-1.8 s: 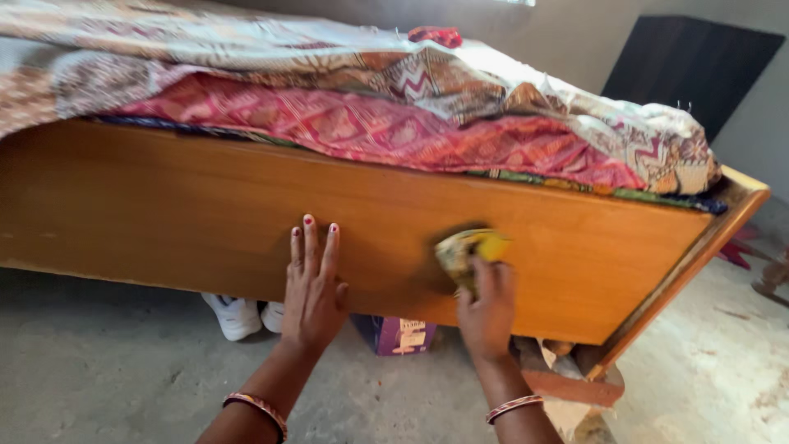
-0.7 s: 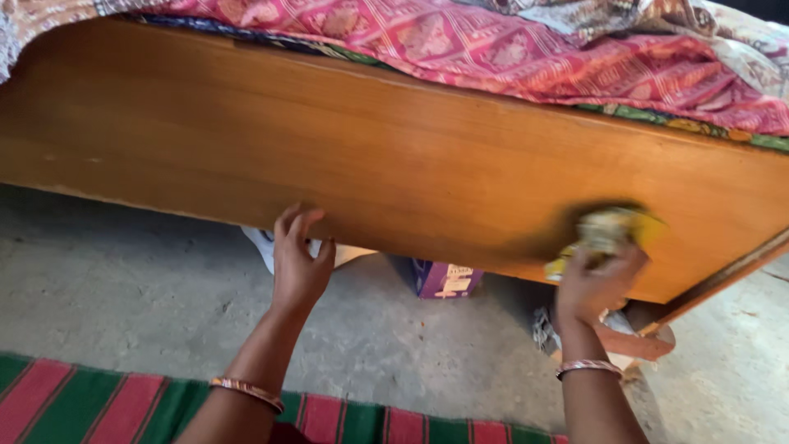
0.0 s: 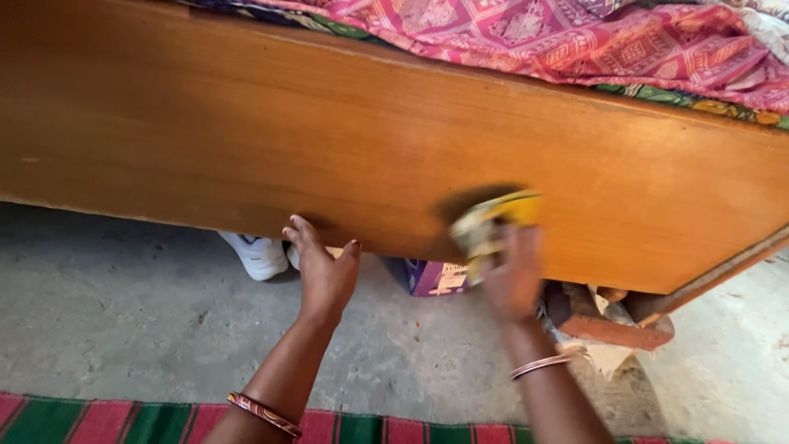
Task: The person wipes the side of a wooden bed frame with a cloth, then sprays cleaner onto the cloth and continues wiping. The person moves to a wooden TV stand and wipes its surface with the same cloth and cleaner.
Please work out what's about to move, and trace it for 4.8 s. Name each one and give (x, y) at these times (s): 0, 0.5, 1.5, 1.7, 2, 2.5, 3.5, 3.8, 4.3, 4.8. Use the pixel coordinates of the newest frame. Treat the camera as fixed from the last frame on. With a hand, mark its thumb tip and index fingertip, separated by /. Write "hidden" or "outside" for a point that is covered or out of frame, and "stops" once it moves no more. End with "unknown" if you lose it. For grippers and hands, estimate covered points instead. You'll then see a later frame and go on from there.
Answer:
yellow patterned cloth: (491, 224) (502, 223) (758, 162) outside (741, 166) (774, 219) (740, 194) (770, 218) (753, 174) (600, 119)
left hand: (357, 241)/(291, 216) (353, 237)/(294, 214) (586, 159)/(593, 76) (591, 161)/(590, 78) (587, 167)/(588, 86) (578, 166)/(584, 87) (575, 174)/(583, 93) (576, 171)/(585, 92) (574, 176)/(586, 93) (552, 175)/(573, 95)
right hand: (485, 243)/(498, 221) (483, 241)/(507, 216) (739, 208)/(779, 156) (774, 228)/outside (706, 191)/(757, 159) (737, 238)/outside (700, 218)/(751, 197) (718, 231)/(770, 214) (720, 209)/(771, 170) (603, 169)/(604, 132)

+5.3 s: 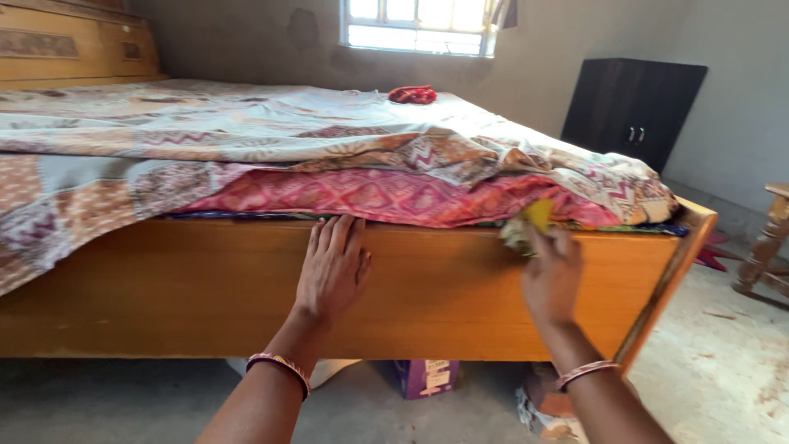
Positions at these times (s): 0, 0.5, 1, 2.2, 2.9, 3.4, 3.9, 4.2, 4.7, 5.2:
yellow patterned cloth: (526, 227) (359, 228) (418, 248) (263, 277) (260, 312) (237, 342) (222, 357) (316, 344) (454, 304) (499, 327)
left hand: (368, 254)/(358, 217) (310, 261)/(298, 216) (274, 280)/(259, 233) (211, 351)/(213, 344) (199, 354)/(209, 341) (170, 355)/(184, 341) (164, 355)/(170, 344) (222, 340)/(209, 341) (308, 331)/(326, 338) (312, 340)/(325, 350)
right hand: (540, 258)/(526, 221) (384, 253)/(362, 227) (437, 273)/(416, 240) (294, 290)/(270, 279) (290, 320)/(267, 312) (263, 343)/(244, 336) (250, 372)/(231, 361) (342, 348)/(327, 341) (447, 318)/(451, 305) (490, 333)/(506, 323)

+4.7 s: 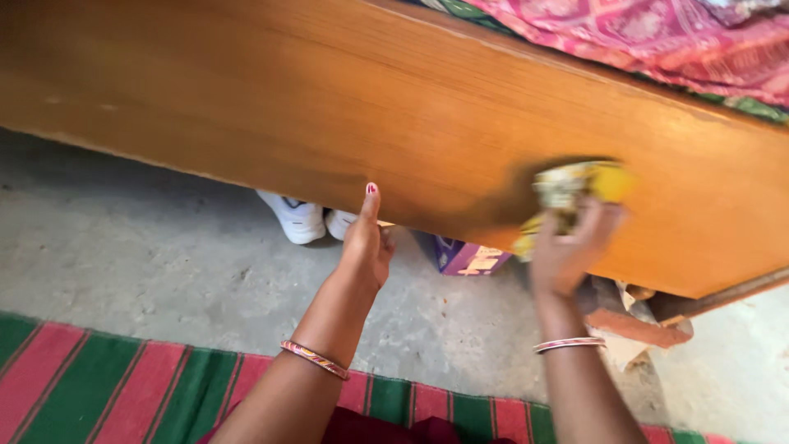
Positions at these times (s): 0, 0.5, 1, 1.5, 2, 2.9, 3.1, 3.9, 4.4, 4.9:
yellow patterned cloth: (572, 195) (606, 234) (527, 220) (430, 166) (275, 164) (27, 187) outside outside (243, 138) outside
left hand: (371, 189)/(384, 202) (372, 200)/(376, 215) (375, 185)/(349, 186) (320, 170)/(270, 179) (247, 182)/(217, 171) outside outside outside (2, 275)/(25, 237) outside/(704, 239)
right hand: (553, 210)/(569, 196) (592, 239)/(617, 231) (528, 241)/(541, 219) (459, 197)/(435, 165) (302, 174)/(283, 159) (104, 198)/(50, 196) (13, 237)/outside (35, 267)/outside (294, 173)/(241, 133) outside

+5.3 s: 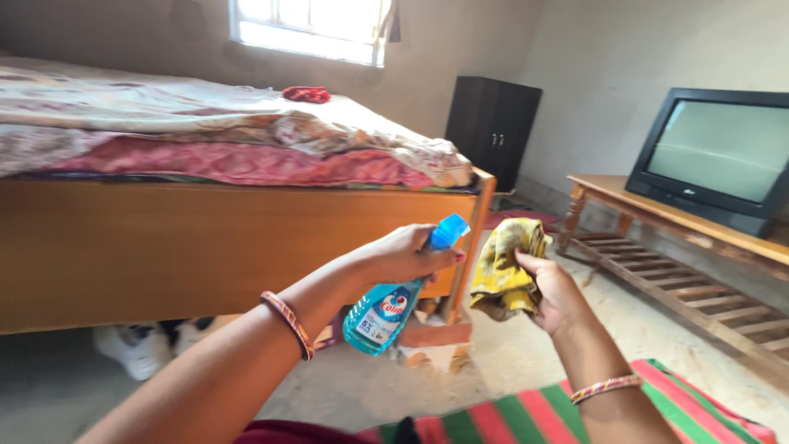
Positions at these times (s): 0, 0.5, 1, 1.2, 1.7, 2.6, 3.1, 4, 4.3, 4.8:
yellow patterned cloth: (508, 266) (541, 286) (585, 278) (616, 260) (499, 217) (499, 217) (493, 206) (483, 265) (488, 244) (494, 159)
blue spray cleaner bottle: (397, 294) (480, 290) (518, 263) (497, 231) (406, 200) (429, 206) (439, 199) (450, 206) (449, 204) (447, 198)
left hand: (461, 261)/(451, 260) (544, 268)/(523, 269) (565, 239)/(560, 239) (529, 193)/(522, 198) (435, 169)/(422, 167) (450, 180)/(434, 175) (454, 191)/(439, 181) (460, 201)/(444, 179) stops
right hand: (516, 252)/(500, 250) (553, 268)/(533, 268) (596, 263)/(578, 265) (628, 246)/(613, 245) (502, 205)/(498, 207) (496, 214)/(503, 204) (487, 214)/(491, 201) (482, 265)/(482, 260) (488, 237)/(487, 230) (489, 169)/(497, 154)

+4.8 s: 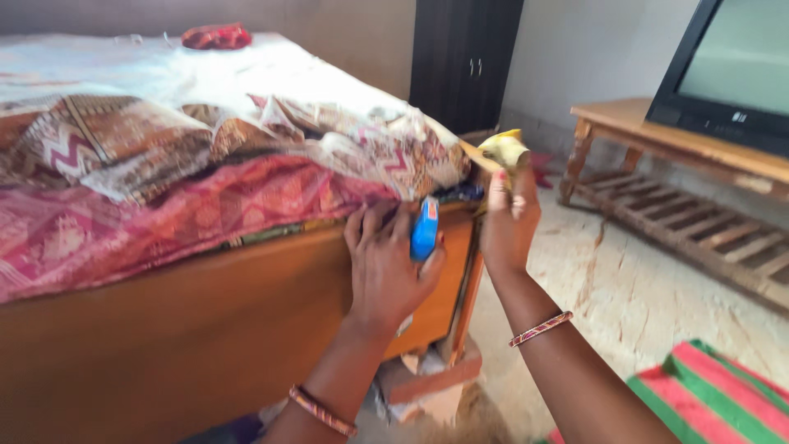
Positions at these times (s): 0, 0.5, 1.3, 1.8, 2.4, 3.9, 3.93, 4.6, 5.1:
yellow patterned cloth: (504, 153) (495, 179) (495, 220) (667, 296) outside outside outside outside outside
blue spray cleaner bottle: (422, 249) (414, 270) (433, 258) (491, 320) outside outside outside outside outside
left hand: (440, 243)/(411, 206) (449, 228)/(426, 224) (468, 207)/(440, 204) (558, 264)/(541, 264) outside outside outside outside outside
right hand: (498, 173)/(509, 143) (494, 162)/(477, 156) (495, 189)/(485, 176) (697, 264)/(658, 256) outside outside outside outside outside

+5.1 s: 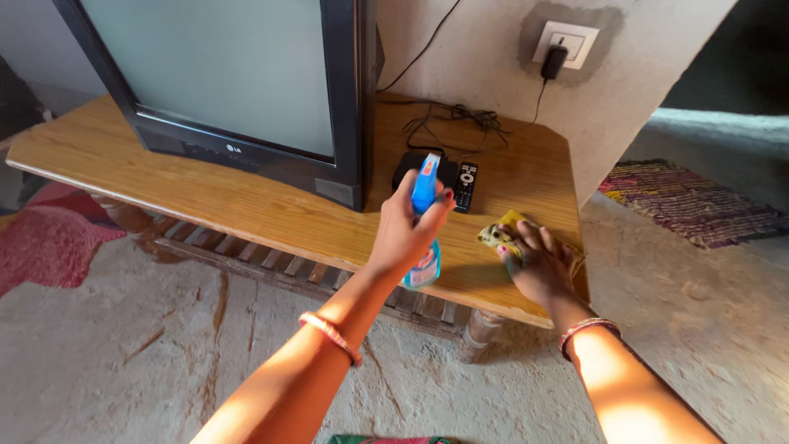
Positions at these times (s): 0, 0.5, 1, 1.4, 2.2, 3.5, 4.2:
yellow patterned cloth: (509, 236) (497, 216) (503, 216) (499, 219) (491, 199) (493, 191) (503, 170)
blue spray cleaner bottle: (424, 232) (416, 195) (435, 183) stops
left hand: (449, 196)/(437, 199) (439, 189)/(411, 165) (480, 243)/(474, 225) (473, 234)/(469, 222) (459, 229)/(459, 217) (469, 242)/(466, 230) (476, 226)/(467, 213)
right hand: (503, 250)/(506, 226) (490, 229)/(497, 206) (499, 232)/(506, 211) (509, 240)/(507, 216) (499, 218)/(495, 194) (499, 208)/(497, 185) (505, 182)/(513, 161)

